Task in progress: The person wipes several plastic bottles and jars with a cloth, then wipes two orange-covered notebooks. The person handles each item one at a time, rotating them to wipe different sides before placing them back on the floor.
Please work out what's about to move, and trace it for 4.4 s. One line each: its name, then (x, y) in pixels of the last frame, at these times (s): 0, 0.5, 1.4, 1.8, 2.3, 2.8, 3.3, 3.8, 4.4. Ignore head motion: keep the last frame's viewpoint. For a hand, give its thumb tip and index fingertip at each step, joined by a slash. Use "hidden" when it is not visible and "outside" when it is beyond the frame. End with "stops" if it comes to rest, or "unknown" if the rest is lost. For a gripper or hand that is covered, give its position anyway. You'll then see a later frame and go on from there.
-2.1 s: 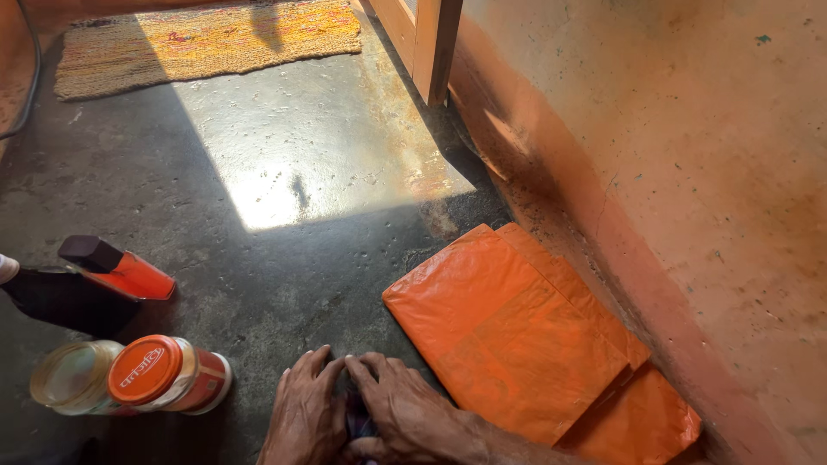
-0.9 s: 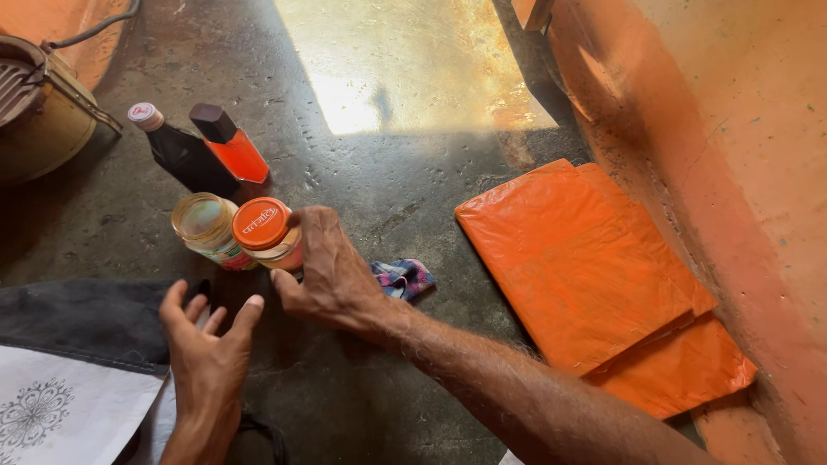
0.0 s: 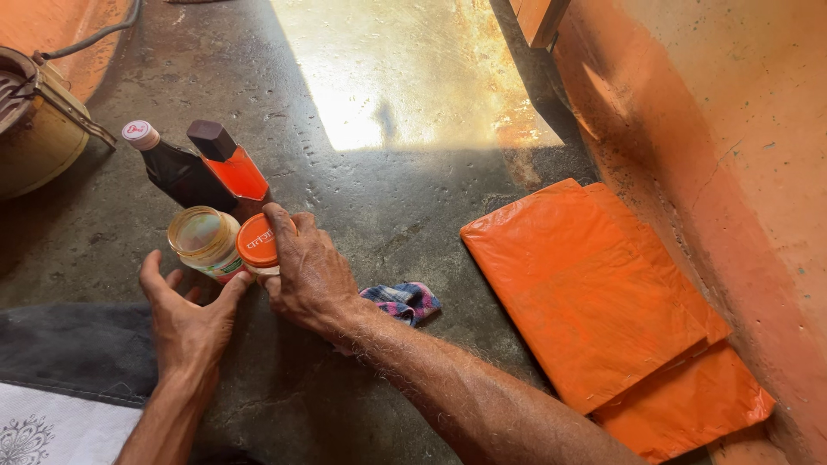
checkered blue and pink cloth: (398, 305) (398, 305) (385, 329) (300, 366) (370, 364) (391, 380) (515, 264) (520, 294) (480, 349)
jar with orange lid: (262, 248) (261, 225) (270, 231) stops
orange-covered notebook: (583, 293) (583, 293) (583, 293) (583, 293) (583, 293) (583, 293) (583, 293) (583, 293) (492, 324)
left hand: (247, 279)/(155, 257) (245, 264)/(175, 241) (289, 331)/(254, 315) (280, 370)/(297, 329) (344, 375)/(393, 341) (333, 358)/(390, 351) (470, 327)/(474, 330) (508, 331)/(510, 324) (449, 355)/(443, 341)
right hand: (269, 277)/(272, 204) (272, 258)/(285, 186) (348, 372)/(338, 320) (319, 411)/(302, 362) (363, 364)/(355, 343) (376, 400)/(374, 358) (488, 296)/(488, 254) (509, 281)/(509, 262) (466, 326)/(461, 311)

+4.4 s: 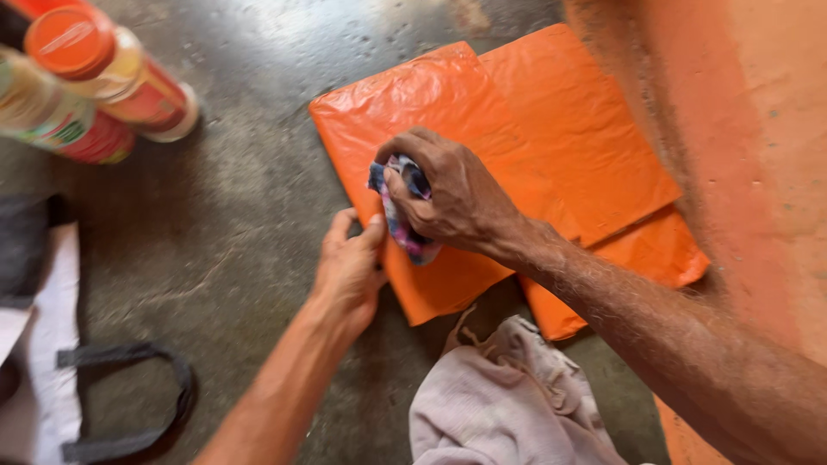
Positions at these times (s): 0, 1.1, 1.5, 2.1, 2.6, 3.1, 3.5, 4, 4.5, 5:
checkered blue and pink cloth: (403, 204) (230, 333) (245, 312) (304, 331) (299, 331) (250, 246) (209, 218) (273, 275) (334, 167) (291, 244)
orange-covered notebook: (426, 181) (254, 314) (260, 326) (259, 320) (265, 309) (269, 297) (269, 288) (273, 293) (273, 294) (272, 300)
left hand: (385, 220)/(380, 206) (211, 347)/(219, 314) (205, 345)/(172, 315) (260, 356)/(215, 259) (261, 350)/(212, 255) (261, 346)/(206, 256) (260, 351)/(224, 269) (245, 329)/(214, 261) (273, 330)/(220, 262) (259, 329)/(215, 262)
right hand: (388, 179)/(385, 162) (238, 356)/(186, 312) (272, 342)/(207, 300) (335, 352)/(260, 315) (335, 367)/(250, 332) (239, 288)/(187, 228) (185, 283)/(153, 228) (272, 323)/(219, 262) (312, 180)/(308, 124) (299, 279)/(240, 243)

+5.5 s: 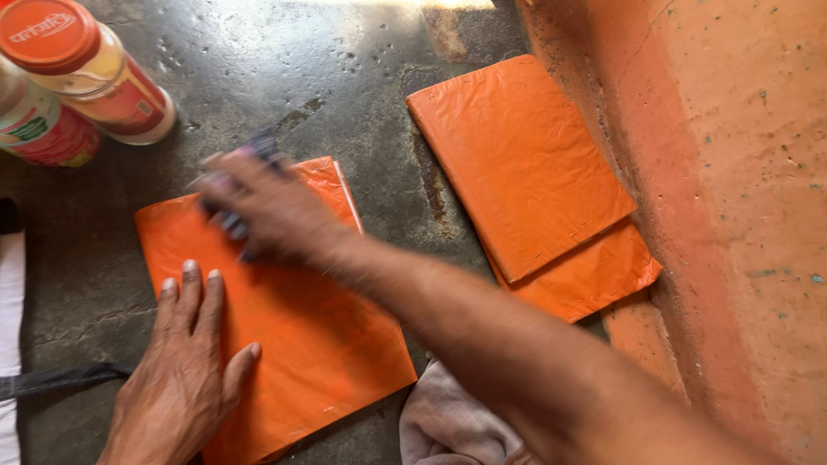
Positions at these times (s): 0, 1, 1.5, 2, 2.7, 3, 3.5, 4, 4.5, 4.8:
checkered blue and pink cloth: (239, 194) (319, 255) (332, 254) (274, 253) (275, 291) (289, 401) (269, 367) (226, 332) (362, 392) (308, 248)
orange-covered notebook: (274, 314) (278, 310) (276, 299) (285, 309) (311, 325) (315, 313) (316, 312) (312, 315) stops
left hand: (254, 348)/(208, 273) (259, 336)/(217, 265) (259, 336)/(216, 262) (256, 256)/(237, 225) (163, 304)/(250, 293) (155, 296)/(246, 293) (154, 301)/(241, 295) (155, 308)/(236, 304) (164, 304)/(244, 292) (181, 303)/(241, 288)
right hand: (243, 255)/(198, 191) (321, 247)/(356, 214) (331, 226)/(349, 236) (257, 194)/(282, 183) (251, 279)/(244, 226) (273, 394)/(243, 363) (281, 385)/(212, 335) (243, 340)/(172, 298) (373, 407)/(320, 354) (297, 271)/(282, 208)

